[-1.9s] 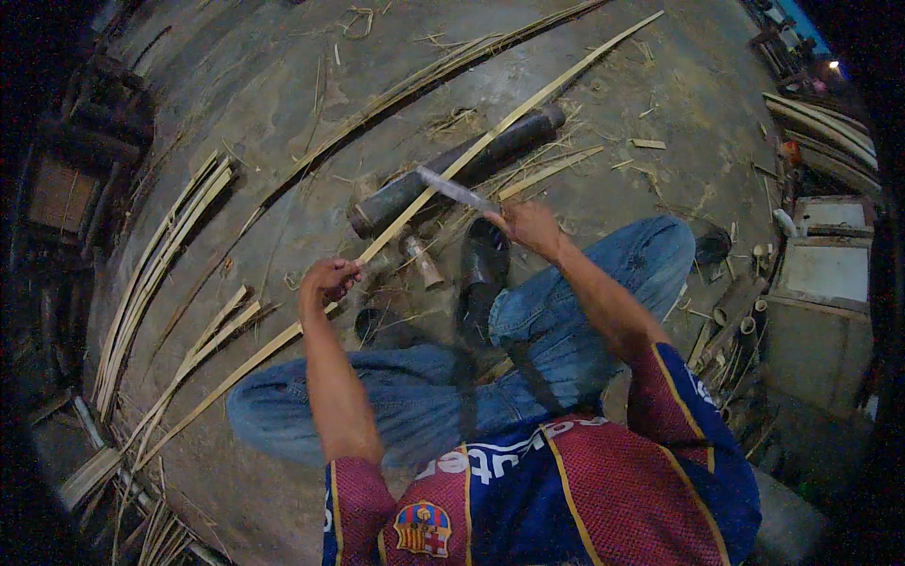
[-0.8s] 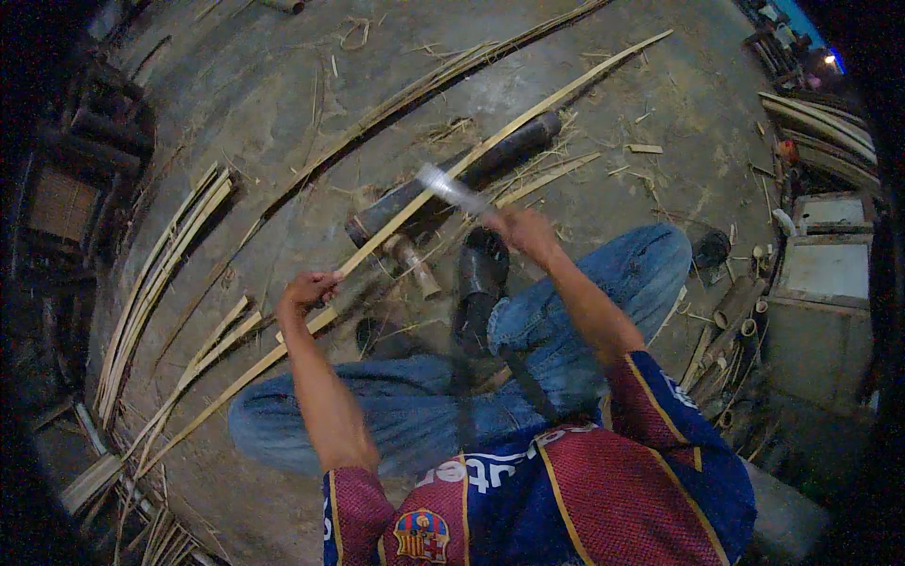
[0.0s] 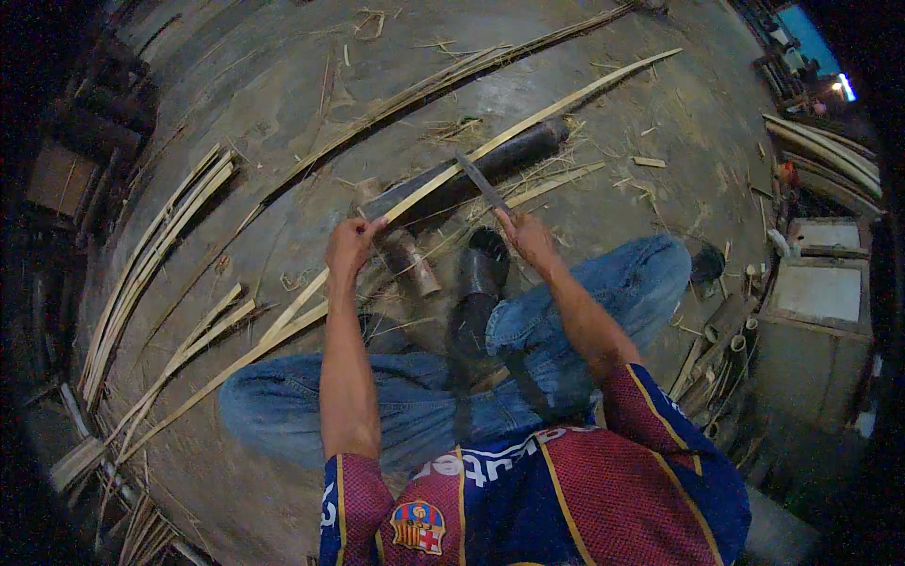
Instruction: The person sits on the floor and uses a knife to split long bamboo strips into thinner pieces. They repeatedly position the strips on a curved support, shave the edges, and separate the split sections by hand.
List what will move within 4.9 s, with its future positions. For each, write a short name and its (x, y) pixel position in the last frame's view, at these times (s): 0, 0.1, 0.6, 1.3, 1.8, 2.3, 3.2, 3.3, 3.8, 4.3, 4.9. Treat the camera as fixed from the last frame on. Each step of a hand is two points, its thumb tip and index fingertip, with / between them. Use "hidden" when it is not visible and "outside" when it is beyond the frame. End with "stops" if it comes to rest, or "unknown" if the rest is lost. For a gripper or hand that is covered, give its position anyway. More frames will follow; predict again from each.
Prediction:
long pale bamboo strip: (438, 181) (437, 183) (427, 187) (429, 194) (422, 194) (426, 194) (425, 188) (424, 184) (427, 185) (424, 188) (424, 193)
long steel knife: (486, 190) (471, 197) (481, 188) (445, 228) (503, 182) (453, 204) (451, 207) (468, 194) (462, 197) (484, 164) (426, 232)
left hand: (384, 223)/(368, 241) (385, 221)/(368, 240) (366, 235)/(349, 256) (361, 246)/(347, 263) (349, 254)/(333, 271) (389, 228)/(374, 241) (381, 217)/(367, 241) (379, 216)/(366, 240) (382, 217)/(371, 238) (390, 220)/(383, 213) (389, 219)/(381, 216)
right hand: (491, 218)/(506, 226) (491, 220)/(507, 223) (500, 213)/(515, 219) (476, 233)/(496, 234) (502, 205)/(510, 219) (474, 230)/(488, 236) (469, 230)/(477, 251) (471, 225)/(477, 249) (469, 230)/(475, 251) (501, 206)/(509, 193) (452, 252)/(469, 250)

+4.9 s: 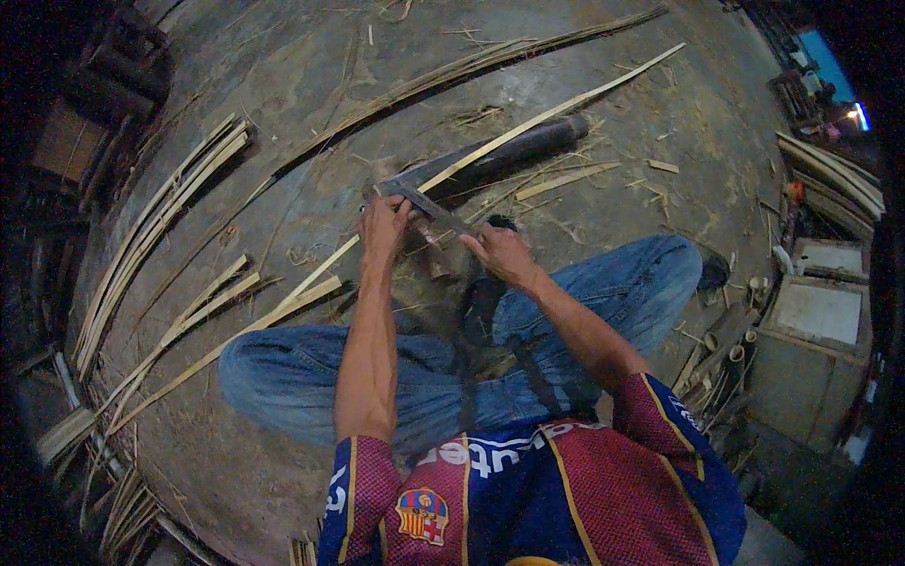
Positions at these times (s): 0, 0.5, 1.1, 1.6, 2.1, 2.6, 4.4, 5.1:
long steel knife: (441, 215) (459, 208) (487, 177) (490, 167) (468, 193) (509, 165) (524, 170) (513, 164)
left hand: (406, 198)/(397, 195) (411, 199)/(405, 195) (401, 213)/(393, 205) (409, 211)/(403, 214) (403, 213)/(396, 224) (378, 230)/(370, 243) (405, 214)/(403, 215) (380, 226)/(371, 232)
right hand: (466, 237)/(482, 236) (490, 218)/(506, 228) (512, 198)/(527, 208) (504, 199)/(519, 210) (490, 219)/(509, 225) (524, 194)/(538, 208) (525, 206)/(535, 224) (528, 189)/(541, 200)

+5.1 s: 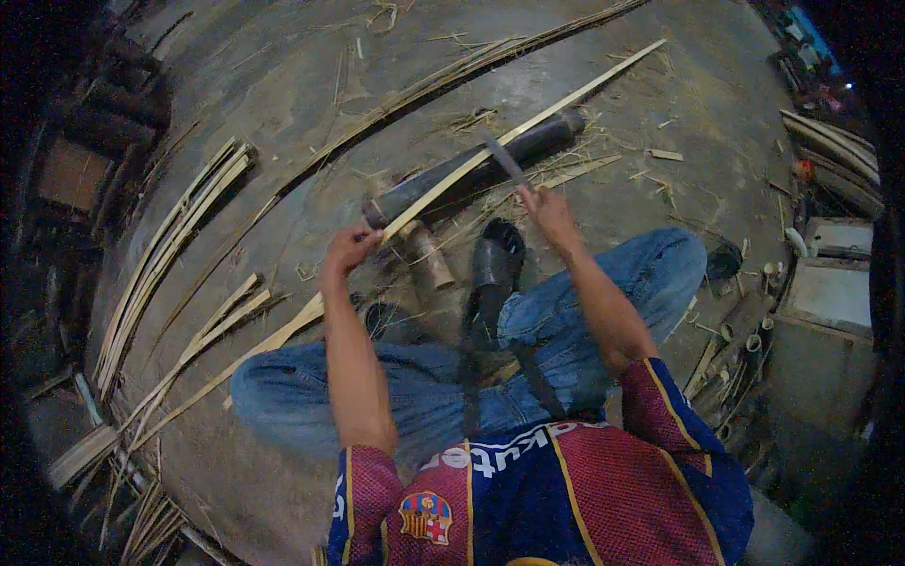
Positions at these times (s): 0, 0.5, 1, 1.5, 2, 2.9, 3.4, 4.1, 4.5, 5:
long steel knife: (509, 166) (423, 227) (516, 156) (455, 206) (511, 168) (454, 216) (469, 203) (514, 156) (513, 167) (532, 155)
left hand: (381, 236)/(374, 243) (404, 222)/(396, 228) (382, 225)/(379, 236) (390, 228)/(388, 239) (381, 237)/(381, 246) (422, 217)/(411, 229) (415, 220)/(405, 229) (406, 218)/(402, 221) (403, 217)/(402, 221) (384, 236)/(380, 236)
right hand: (524, 189)/(540, 199) (458, 241)/(477, 242) (527, 183)/(541, 202) (484, 227)/(503, 223) (518, 191)/(531, 197) (489, 230)/(507, 231) (501, 216)/(516, 217) (526, 184)/(538, 203) (517, 198)/(533, 210) (540, 180)/(556, 197)

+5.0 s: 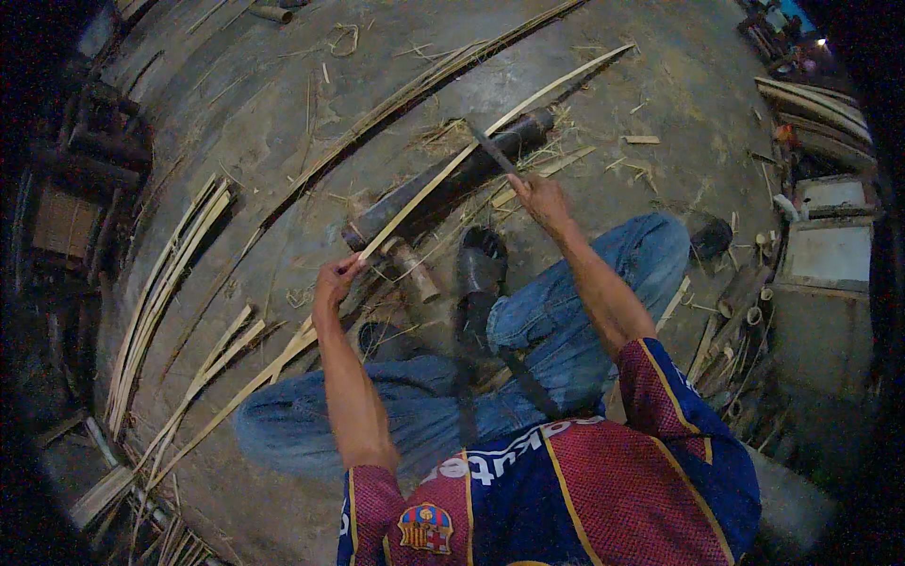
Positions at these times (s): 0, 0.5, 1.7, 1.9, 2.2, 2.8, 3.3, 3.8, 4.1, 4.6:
long pale bamboo strip: (410, 207) (412, 216) (408, 213) (403, 222) (400, 219) (393, 226) (396, 225) (405, 221) (397, 225) (398, 226)
long steel knife: (498, 157) (452, 202) (516, 156) (454, 193) (488, 168) (402, 247) (446, 209) (497, 160) (511, 154) (434, 218)
left hand: (362, 259)/(359, 259) (386, 244)/(377, 261) (358, 263)/(349, 284) (357, 267)/(348, 288) (380, 239)/(374, 255) (378, 243)/(372, 266) (379, 245)/(371, 270) (377, 249)/(367, 275) (349, 275)/(343, 298) (394, 234)/(390, 238)
right hand: (509, 181)/(528, 195) (466, 229)/(485, 231) (514, 184)/(528, 195) (488, 200)/(504, 208) (504, 194)/(523, 201) (440, 253)/(457, 253) (476, 218)/(497, 220) (503, 191)/(519, 197) (512, 177)/(522, 192) (458, 236)/(481, 238)

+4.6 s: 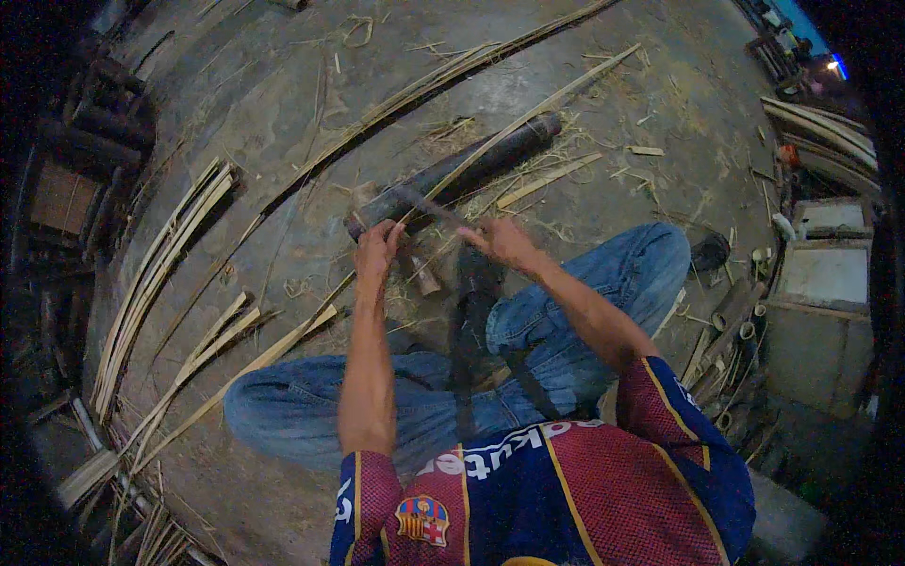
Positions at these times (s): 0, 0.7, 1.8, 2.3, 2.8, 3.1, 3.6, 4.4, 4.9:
long pale bamboo strip: (404, 219) (399, 221) (393, 219) (384, 235) (385, 232) (383, 237) (392, 217) (397, 223) (388, 227)
long steel knife: (441, 214) (530, 149) (445, 203) (496, 165) (496, 166) (495, 164) (480, 175) (423, 232) (546, 144)
left hand: (400, 226)/(395, 231) (386, 234)/(378, 234) (374, 238)/(370, 241) (389, 237)/(381, 227) (384, 222)/(380, 222) (361, 216)/(364, 213) (369, 240)/(368, 250) (377, 242)/(375, 258) (363, 249)/(360, 264)
right hand: (464, 234)/(486, 238) (526, 175)/(538, 189) (483, 215)/(496, 218) (509, 190)/(528, 205) (509, 191)/(525, 206) (506, 191)/(523, 206) (487, 205)/(503, 218) (452, 237)/(470, 239) (531, 175)/(539, 182)

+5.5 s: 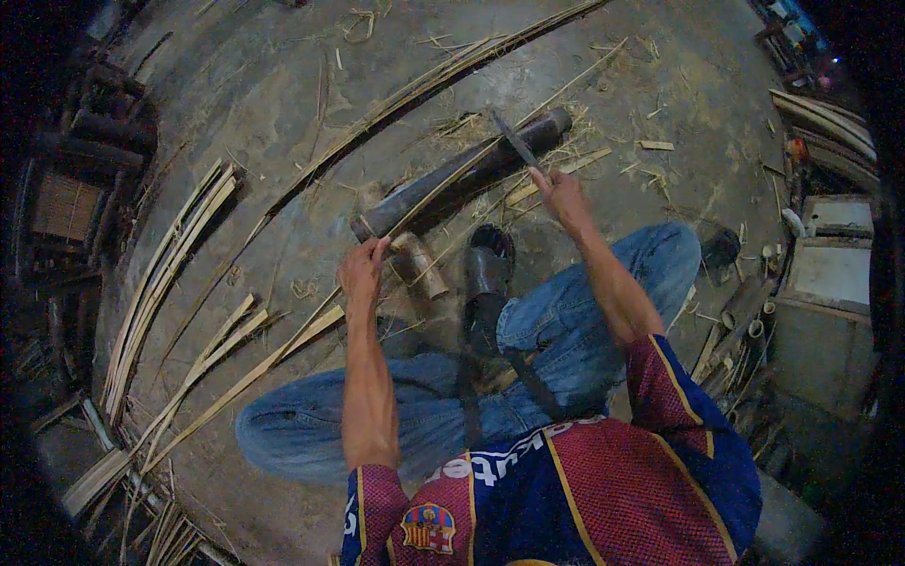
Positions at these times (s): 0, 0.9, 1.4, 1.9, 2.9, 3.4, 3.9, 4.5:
long pale bamboo strip: (393, 232) (386, 239) (382, 244) (379, 240) (371, 252) (361, 259) (359, 270) (349, 291)
long steel knife: (520, 149) (440, 211) (478, 178) (495, 160) (484, 188) (457, 202) (503, 164) (486, 185)
left hand: (381, 242)/(377, 248) (358, 263)/(344, 290) (351, 273)/(333, 297) (377, 243)/(369, 263) (357, 268)/(341, 291) (380, 244)/(369, 262) (363, 272)/(350, 293) (369, 273)/(356, 294)
right hand: (523, 177)/(541, 187) (470, 235)/(487, 229) (510, 191)/(523, 203) (507, 189)/(523, 210) (499, 205)/(514, 216) (478, 223)/(499, 232) (510, 198)/(529, 208) (506, 202)/(521, 203)

